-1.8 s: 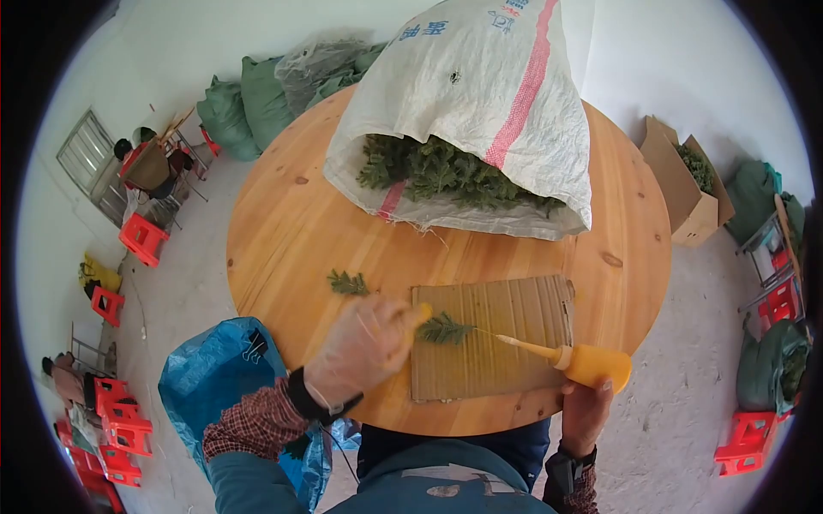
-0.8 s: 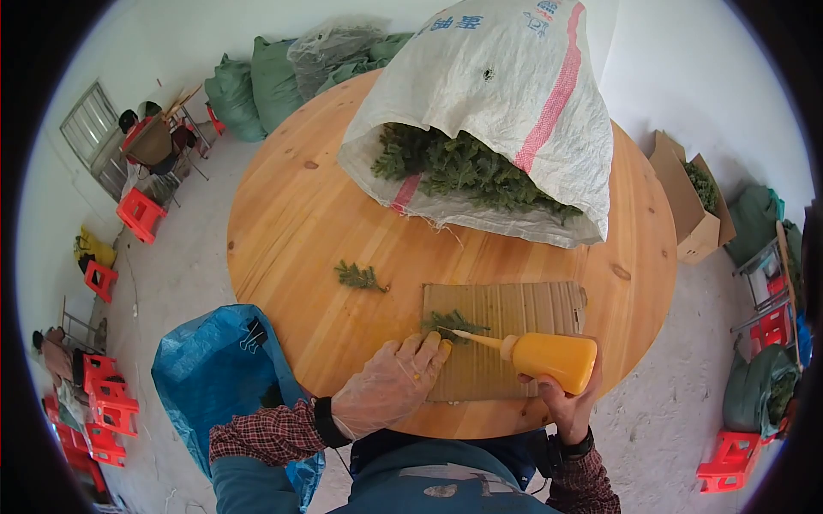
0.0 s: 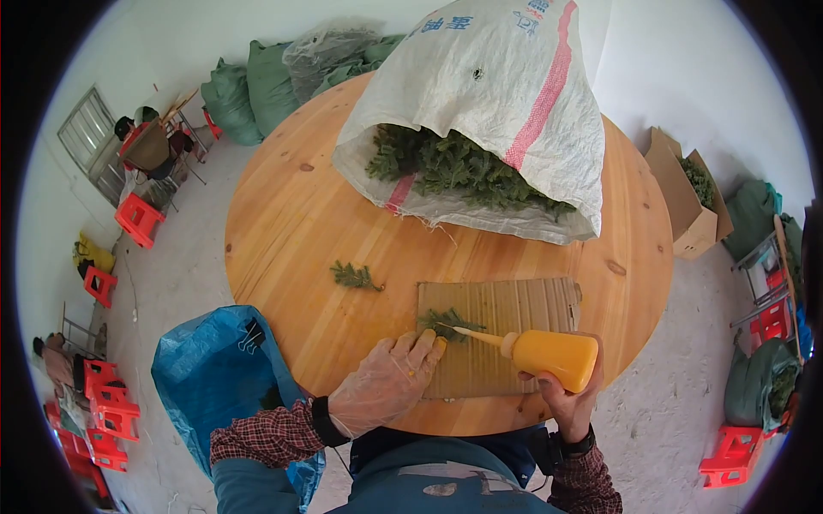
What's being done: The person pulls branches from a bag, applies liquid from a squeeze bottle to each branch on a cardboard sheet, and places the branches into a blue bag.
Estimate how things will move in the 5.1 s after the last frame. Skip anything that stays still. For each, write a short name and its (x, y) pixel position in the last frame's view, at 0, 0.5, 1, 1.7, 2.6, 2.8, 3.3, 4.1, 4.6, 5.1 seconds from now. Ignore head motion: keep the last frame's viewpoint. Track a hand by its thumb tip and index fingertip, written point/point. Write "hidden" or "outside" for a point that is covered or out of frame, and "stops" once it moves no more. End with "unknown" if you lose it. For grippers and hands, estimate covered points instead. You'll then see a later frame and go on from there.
orange squeeze bottle: (553, 356) (566, 357) (580, 362) (584, 357) (588, 345) (585, 345) (583, 348) (587, 358) (581, 378) (574, 384)
green fir sprig: (448, 323) (449, 323) (449, 323) (450, 324) hidden hidden hidden (339, 232) stops
green fir sprig: hidden hidden hidden hidden hidden hidden (441, 189) (452, 346) stops
right hand: (536, 378)/(566, 339) (548, 378)/(578, 343) (564, 378)/(592, 351) (575, 371)/(595, 344) (601, 352)/(588, 336) (599, 352)/(587, 337) (594, 355)/(580, 340) (599, 370)/(586, 348) (589, 395)/(581, 366) (575, 403)/(578, 373)

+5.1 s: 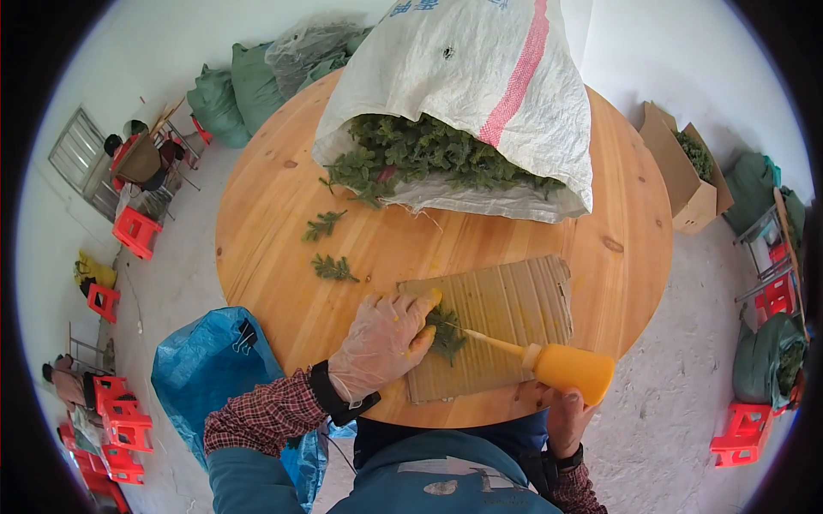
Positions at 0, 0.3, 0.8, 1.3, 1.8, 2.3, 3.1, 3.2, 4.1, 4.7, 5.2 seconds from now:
orange squeeze bottle: (571, 370) (551, 381) (531, 392) (533, 400) (536, 408) (544, 427) (591, 337) (585, 338) (583, 341) (585, 346) (547, 383)
green fir sprig: (445, 333) (444, 331) (445, 332) (445, 332) (445, 332) (447, 334) (432, 337) (397, 311) (328, 311) stops
green fir sprig: hidden hidden hidden hidden hidden hidden hidden hidden (401, 231) (435, 334) (434, 326)
right hand: (572, 391)/(575, 358) (529, 407)/(567, 361) (497, 418)/(556, 369) unknown

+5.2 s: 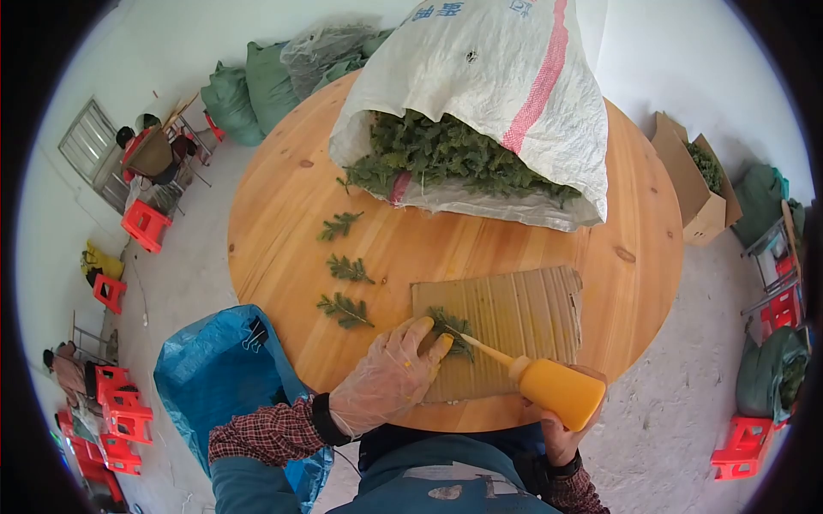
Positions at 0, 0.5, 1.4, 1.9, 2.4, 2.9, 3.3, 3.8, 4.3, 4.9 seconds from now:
orange squeeze bottle: (559, 389) (535, 392) (538, 392) (558, 414) (568, 423) (608, 376) (599, 356) stops
green fir sprig: (339, 226) (339, 226) (339, 226) (339, 226) (339, 226) (339, 226) (339, 226) (339, 243) (332, 248) (342, 236)
green fir sprig: (450, 330) (449, 329) (450, 327) (452, 328) (453, 330) (457, 338) (361, 290) stops
left hand: (427, 371)/(441, 337) (428, 371)/(443, 335) (433, 371)/(441, 336) (430, 373)/(441, 337) (430, 372)/(442, 338) (437, 337)/(454, 309) (318, 274)/(314, 263) (326, 244)/(320, 231) (294, 273)/(300, 261) (331, 246)/(331, 224)
right hand: (538, 416)/(572, 371) (505, 419)/(558, 370) (507, 416)/(562, 371) (524, 434)/(579, 394) (540, 444)/(590, 404) (612, 395)/(607, 364) (607, 369)/(601, 344) stops

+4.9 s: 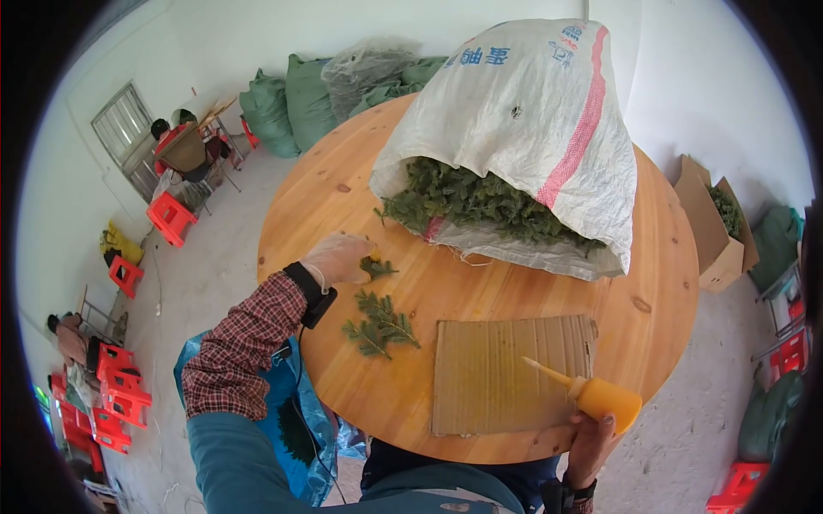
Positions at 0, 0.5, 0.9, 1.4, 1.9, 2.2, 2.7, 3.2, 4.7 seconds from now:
orange squeeze bottle: (606, 402) (605, 402) (604, 402) (606, 402) (605, 405) (605, 406) (591, 416) (557, 417) (588, 454)
green fir sprig: hidden hidden (403, 208) (408, 222) (464, 356) (470, 365) (474, 364) hidden (477, 365)
left hand: (364, 274)/(365, 253) (353, 268)/(362, 261) (377, 217)/(381, 205) (388, 240)/(383, 229) (456, 368)/(460, 350) (457, 375)/(467, 361) (442, 390)/(461, 368) unknown
right hand: (612, 413)/(612, 393) (612, 414)/(611, 392) (611, 412)/(609, 392) (612, 415)/(608, 392) (613, 418)/(609, 395) (609, 419)/(607, 395) (591, 436)/(598, 402) (532, 439)/(574, 400) (568, 472)/(603, 439)

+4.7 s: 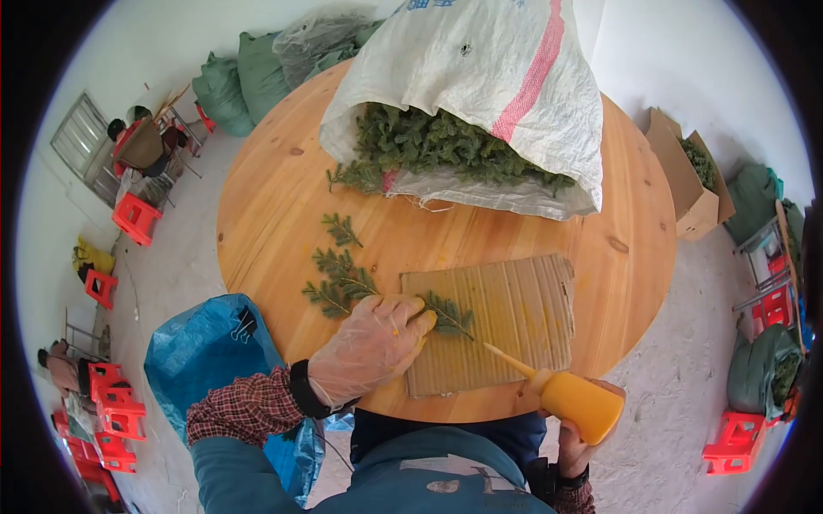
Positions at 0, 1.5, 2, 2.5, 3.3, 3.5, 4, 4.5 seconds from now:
orange squeeze bottle: (579, 403) (594, 366) (605, 373) (605, 373) (614, 382) (605, 411) (575, 417) (563, 430)
cardboard sheet: (489, 325) (489, 325) (489, 325) (518, 320) stops
green fir sprig: (446, 315) hidden (352, 284) stops
green fir sprig: (356, 176) (415, 224) (439, 312) (481, 339) (501, 339) stops
green fir sprig: hidden (401, 186) (388, 205) stops
left hand: (415, 344)/(430, 315) (395, 261)/(399, 249) (420, 330)/(419, 302) (440, 344)/(447, 315) (491, 358)/(501, 310) (491, 358)/(498, 303) stops
right hand: (560, 425)/(592, 387) (601, 383)/(596, 356) (611, 390)/(608, 361) (610, 390)/(604, 361) (623, 399)/(607, 367) (596, 433)/(606, 391) (528, 438)/(600, 398) (513, 445)/(588, 411)

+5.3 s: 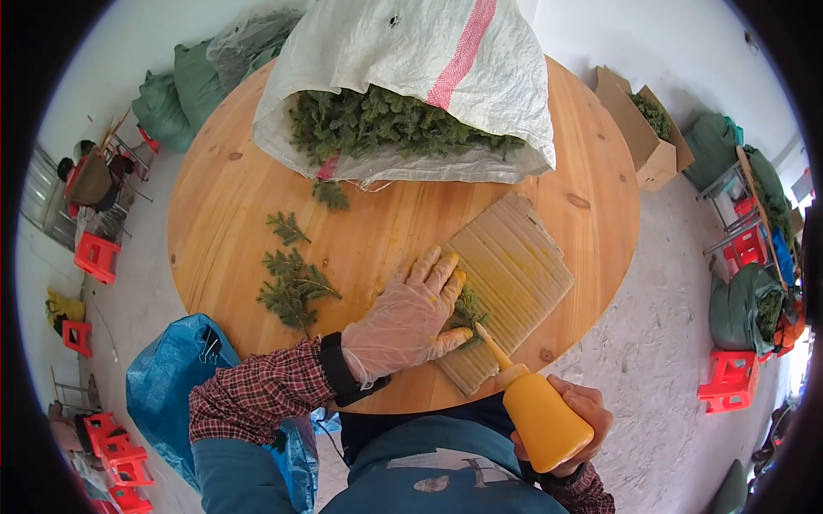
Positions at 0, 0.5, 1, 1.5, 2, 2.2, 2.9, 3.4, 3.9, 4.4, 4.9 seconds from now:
orange squeeze bottle: (545, 418) (547, 424) (555, 431) (579, 433) (628, 367) (622, 320) (569, 314) (566, 320) (587, 338) (589, 331) (565, 350)
green fir sprig: hidden hidden hidden (471, 315) (464, 322) (454, 325) (295, 272) stops
green fir sprig: (329, 194) (329, 194) (329, 194) (329, 194) (329, 194) (329, 194) (329, 194) (325, 188) (424, 304) (432, 298) (419, 294)
right hand: (496, 449)/(568, 397) (498, 452)/(570, 403) (507, 456)/(577, 413) (537, 456)/(603, 410) (636, 387)/(623, 348) (638, 334)/(620, 305) (584, 322)/(563, 303) (582, 330)/(562, 308) (608, 349)/(582, 327) (607, 346)/(580, 321) (559, 376)/(569, 331)

